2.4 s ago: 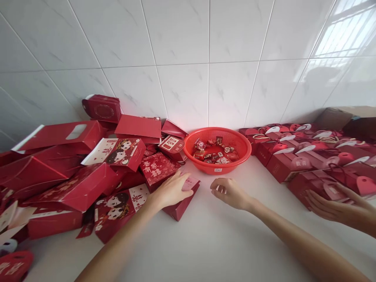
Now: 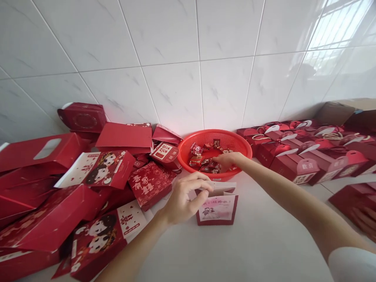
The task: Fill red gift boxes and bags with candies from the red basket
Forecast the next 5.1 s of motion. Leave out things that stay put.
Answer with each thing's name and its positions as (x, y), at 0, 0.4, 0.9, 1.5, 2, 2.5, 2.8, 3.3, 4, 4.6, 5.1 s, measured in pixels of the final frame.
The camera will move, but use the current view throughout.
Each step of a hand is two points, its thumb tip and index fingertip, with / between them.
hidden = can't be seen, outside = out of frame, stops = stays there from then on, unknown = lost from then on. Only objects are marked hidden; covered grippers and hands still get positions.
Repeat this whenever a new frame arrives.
red gift bag with pink wedding picture: (216, 206) (213, 199) stops
red snack packet with white label: hidden hidden hidden hidden (219, 147) (222, 142) (225, 139) (238, 133) (237, 134) (241, 130) (243, 130)
left hand: (207, 189)/(212, 194) (206, 163)/(210, 166) (209, 178)/(212, 167) (221, 174)/(222, 173) (216, 156)/(216, 157) (219, 145)/(218, 147) (224, 148)/(220, 149) (217, 162)/(223, 162) (225, 140)/(221, 145) (225, 138)/(225, 139) (227, 155)/(229, 154)
right hand: (219, 172)/(212, 161) (221, 171)/(215, 165) (222, 156)/(220, 152) (223, 155)/(219, 150) (219, 151)/(222, 145) (217, 145)/(218, 140) (220, 136)/(221, 135) (235, 125)/(239, 128) (235, 128)/(239, 129) (234, 126)/(241, 128) (238, 125)/(244, 127)

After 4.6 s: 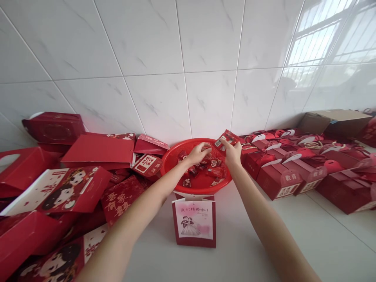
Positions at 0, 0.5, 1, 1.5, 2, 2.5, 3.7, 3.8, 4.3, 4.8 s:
red snack packet with white label: (227, 142) (229, 141) (228, 141) (225, 142) (224, 143) (223, 143) (216, 195) (211, 196) (208, 187) (212, 183)
small red wrapped candies: hidden hidden (207, 163) (197, 163) (199, 166) (198, 167) (174, 206) (175, 207) (181, 193) (185, 191)
left hand: (212, 150)/(213, 150) (216, 166)/(217, 166) (208, 168)/(207, 169) (196, 169)/(199, 164) (196, 173)/(202, 171) (200, 173)/(201, 169) (180, 216)/(180, 212) (181, 216)/(179, 211) (187, 194)/(184, 196) (195, 192)/(189, 193)
right hand: (220, 138)/(227, 139) (224, 136)/(230, 138) (221, 137)/(228, 139) (218, 138)/(225, 139) (218, 139)/(224, 140) (216, 139)/(222, 139) (212, 212)/(205, 199) (211, 217)/(203, 204) (203, 204)/(203, 192) (208, 190)/(204, 181)

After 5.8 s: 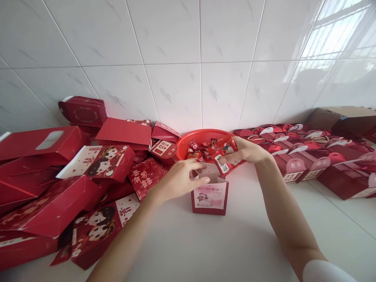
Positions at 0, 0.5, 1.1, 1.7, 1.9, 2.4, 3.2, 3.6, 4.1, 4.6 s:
red gift bag with pink wedding picture: (210, 193) (211, 193) (211, 195) (211, 195) (210, 194) (210, 189) (209, 187) (207, 187) (209, 172) (208, 173)
red snack packet with white label: (227, 157) (218, 148) (210, 165) hidden hidden hidden hidden hidden hidden hidden
left hand: (210, 178)/(209, 168) (213, 183)/(211, 170) (214, 182)/(210, 167) (213, 182)/(209, 163) (213, 178)/(209, 164) (207, 174)/(205, 154) (205, 172)/(207, 167) (203, 171)/(205, 165) (204, 159)/(203, 150) (203, 158)/(203, 151)
right hand: (220, 162)/(212, 152) (207, 154)/(211, 152) (205, 163)/(200, 161) (212, 176)/(209, 179) (212, 172)/(210, 174) (221, 179)/(213, 163) (220, 170)/(224, 170) (220, 171)/(218, 170) (218, 154)/(219, 154) (217, 141)/(221, 157)

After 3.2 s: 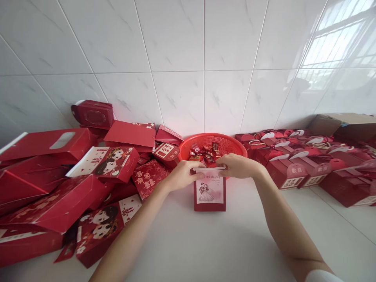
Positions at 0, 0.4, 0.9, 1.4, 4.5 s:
red gift bag with pink wedding picture: (210, 190) (209, 189) (210, 174) (210, 175) hidden
left hand: (206, 175)/(208, 170) (205, 173)/(207, 168) (205, 162)/(205, 153) (205, 161)/(205, 154) (169, 152)/(175, 147)
right hand: (221, 173)/(225, 173) (221, 174)/(219, 173) (219, 157)/(220, 157) (218, 145)/(222, 160) unknown

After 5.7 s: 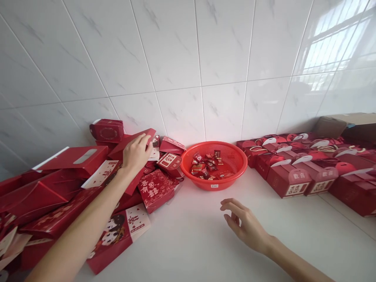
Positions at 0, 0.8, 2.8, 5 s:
plain red gift bag with oval window: (133, 150) (198, 188) (206, 207) (206, 207)
left hand: (149, 142)/(151, 138) (184, 160)/(187, 158) (202, 156)/(203, 157) (201, 160)/(204, 159)
right hand: (228, 215)/(221, 214) (225, 210)/(223, 197) (207, 154)/(209, 155) (209, 156)/(210, 156)

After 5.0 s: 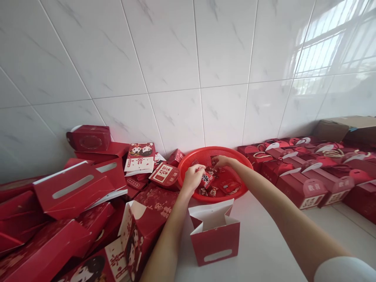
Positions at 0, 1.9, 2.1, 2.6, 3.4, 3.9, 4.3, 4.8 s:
red candy packet with black lettering: (205, 179) (199, 169) (198, 169) (199, 169) (200, 170) (201, 171) stops
small dark red wrapped candy: hidden hidden hidden (218, 164) (218, 150) (210, 169) (209, 164) (215, 171)
left hand: (203, 171)/(207, 169) (194, 162)/(195, 160) (193, 162)/(193, 159) (194, 162)/(194, 160) (195, 162)/(195, 161) (197, 163)/(197, 162) stops
right hand: (210, 164)/(212, 164) (217, 166)/(217, 168) (218, 170)/(218, 170) (222, 173)/(222, 175) (214, 155)/(214, 154) (212, 176)/(208, 172) (208, 171)/(210, 173) (220, 178)/(221, 179)

